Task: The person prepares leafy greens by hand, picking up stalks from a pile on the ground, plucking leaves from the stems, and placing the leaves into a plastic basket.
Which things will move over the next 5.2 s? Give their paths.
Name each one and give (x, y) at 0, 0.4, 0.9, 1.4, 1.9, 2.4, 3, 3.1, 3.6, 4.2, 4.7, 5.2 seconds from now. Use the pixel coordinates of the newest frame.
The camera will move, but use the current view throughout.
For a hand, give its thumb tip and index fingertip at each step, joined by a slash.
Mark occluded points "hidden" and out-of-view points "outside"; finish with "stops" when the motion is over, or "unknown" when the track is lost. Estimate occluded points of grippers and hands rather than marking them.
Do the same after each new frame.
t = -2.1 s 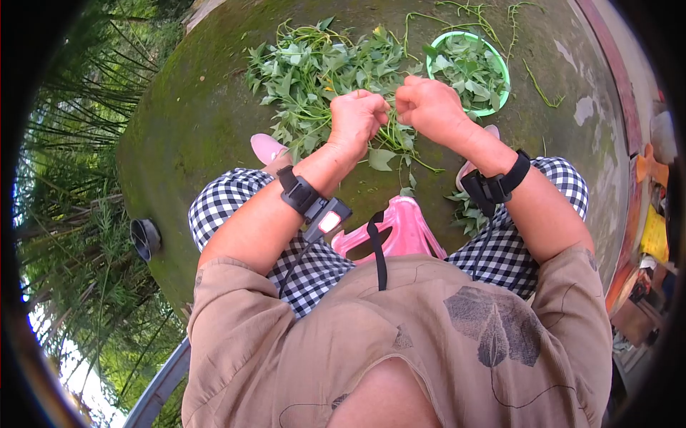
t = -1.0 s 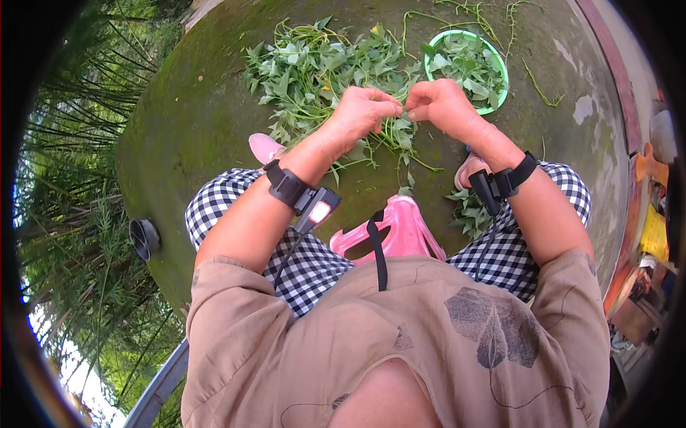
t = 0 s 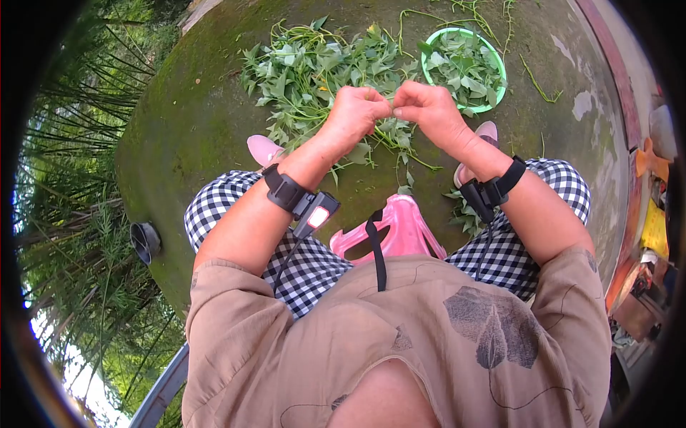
short leafy green stem: (388, 122) (390, 123) (405, 99) (378, 146) (389, 133) (379, 146) (394, 124) (402, 112) (390, 123) (386, 120) (385, 104) (402, 104)
left hand: (390, 110)/(387, 111) (393, 112)/(391, 114) (391, 123)/(389, 125) (378, 117)/(381, 119) (376, 103)/(383, 105) (358, 94)/(371, 106) (362, 102)/(356, 87) (350, 103)/(349, 79) (384, 125)/(383, 131) (384, 116)/(382, 119) (352, 87)/(359, 88) (375, 91)/(384, 89)
right hand: (399, 114)/(400, 107) (401, 110)/(402, 106) (431, 69)/(432, 69) (468, 67)/(470, 61) (395, 119)/(396, 114) (468, 69)/(473, 67) (395, 130)/(398, 129) (407, 123)/(409, 118) (401, 120)/(402, 118) (394, 115)/(394, 113) (407, 118)/(409, 115) (420, 118)/(422, 112)

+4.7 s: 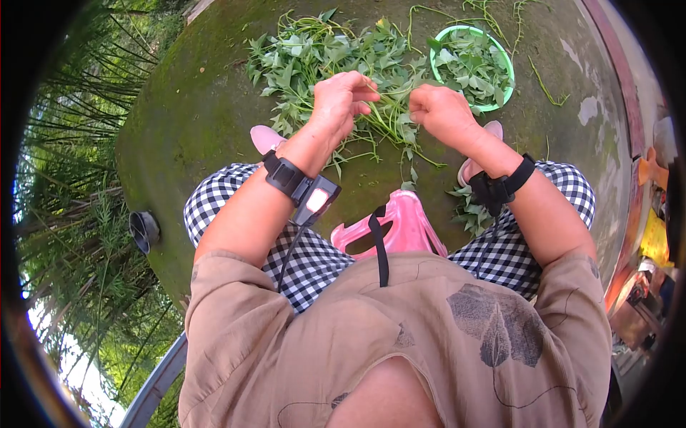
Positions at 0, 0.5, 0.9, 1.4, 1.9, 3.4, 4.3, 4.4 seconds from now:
short leafy green stem: (394, 98) (412, 99) (410, 117) (415, 120) (413, 114) (399, 104) (406, 110) (404, 110)
left hand: (362, 79)/(368, 82) (386, 84)/(394, 83) (406, 114)/(405, 115) (412, 117)/(410, 118) (408, 121)/(406, 125) (377, 71)/(382, 74) (397, 95)/(401, 89) (397, 95)/(401, 89)
right hand: (417, 114)/(418, 111) (430, 115)/(432, 109) (420, 118)/(419, 111) (422, 117)/(421, 112) (423, 108)/(420, 105) (405, 85)/(407, 88) (412, 102)/(412, 104) (410, 106)/(411, 107)

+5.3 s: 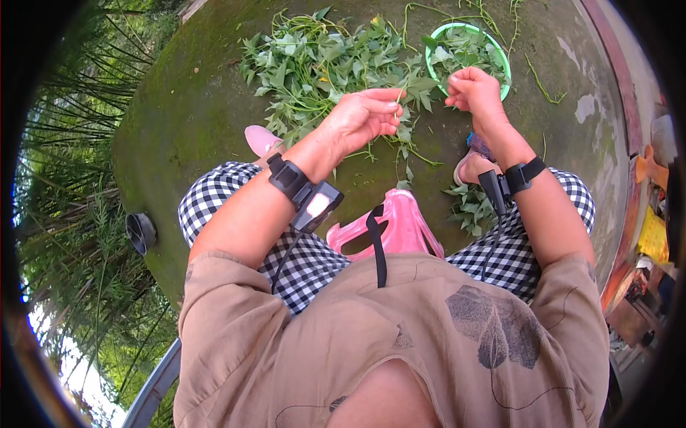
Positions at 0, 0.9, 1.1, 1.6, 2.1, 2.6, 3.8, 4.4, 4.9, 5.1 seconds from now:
short leafy green stem: (402, 109) (407, 123) (413, 92) hidden hidden hidden hidden hidden hidden hidden
long leafy green stalk: hidden hidden hidden (392, 111) (381, 105) (390, 42) (366, 91) (369, 90) (407, 94) (410, 94)
left hand: (395, 103)/(405, 96) (400, 117)/(403, 115) (391, 103)/(395, 106) (323, 70)/(337, 73) (310, 51)/(328, 51) (254, 74)/(271, 66) (374, 134)/(359, 75) (301, 80)/(302, 74) (394, 89)/(393, 83) (397, 86)/(394, 81)
right hand: (448, 79)/(450, 79) (411, 120)/(413, 121) (430, 90)/(429, 98) (406, 133)/(404, 123) (387, 129)/(388, 113) (442, 99)/(437, 103) (381, 105)/(367, 101) (418, 90)/(429, 84) (421, 86)/(430, 78) (422, 86)/(430, 78)

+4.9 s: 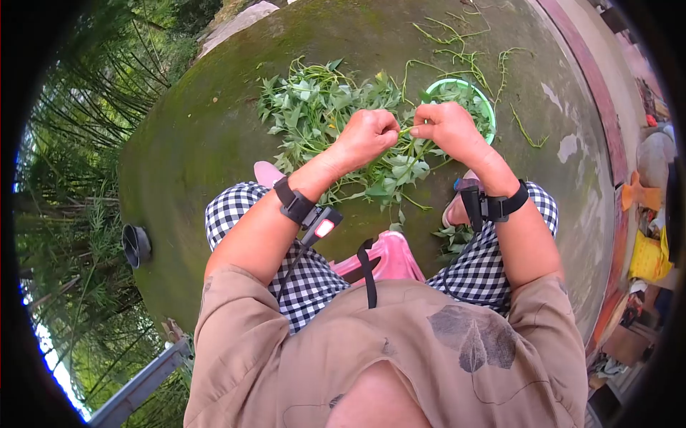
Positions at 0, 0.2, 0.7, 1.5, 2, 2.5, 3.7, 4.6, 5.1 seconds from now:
long leafy green stalk: (403, 139) (406, 140) (397, 126) (405, 112) (385, 113) (389, 120) (386, 124) (380, 121) (418, 104)
left hand: (393, 134)/(393, 130) (396, 132)/(394, 129) (374, 94)/(378, 97) (333, 71)/(343, 72) (347, 75)/(347, 72) (379, 126)/(377, 123) (378, 126)/(378, 125) (376, 130)/(375, 133) (355, 204)/(366, 183)
right hand: (414, 133)/(422, 126) (415, 133)/(421, 127) (415, 125)/(424, 122) (430, 115)/(422, 112) (387, 125)/(390, 125) (399, 132)/(404, 127) (395, 143)/(399, 137) (386, 129)/(386, 125) (423, 94)/(422, 94)

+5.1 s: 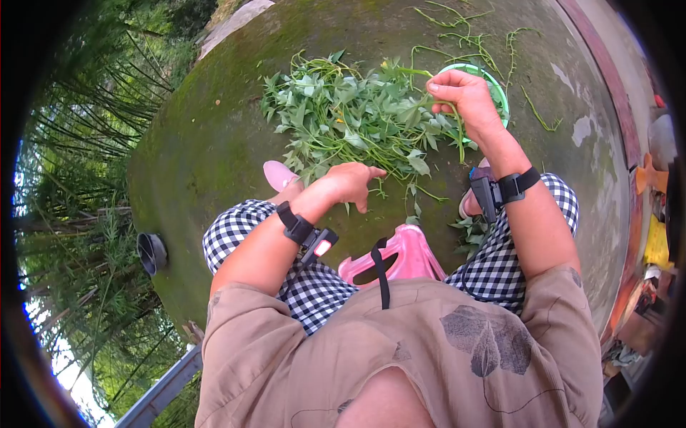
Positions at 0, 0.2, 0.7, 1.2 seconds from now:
long leafy green stalk: (427, 96) (419, 102) (415, 140) (440, 146)
left hand: (367, 205)/(378, 183) (365, 177)/(366, 158) (401, 132)/(400, 131) (402, 125)/(410, 126)
right hand: (432, 86)/(431, 86) (423, 91)/(423, 93) (411, 120)/(408, 114) (448, 137)/(441, 128)

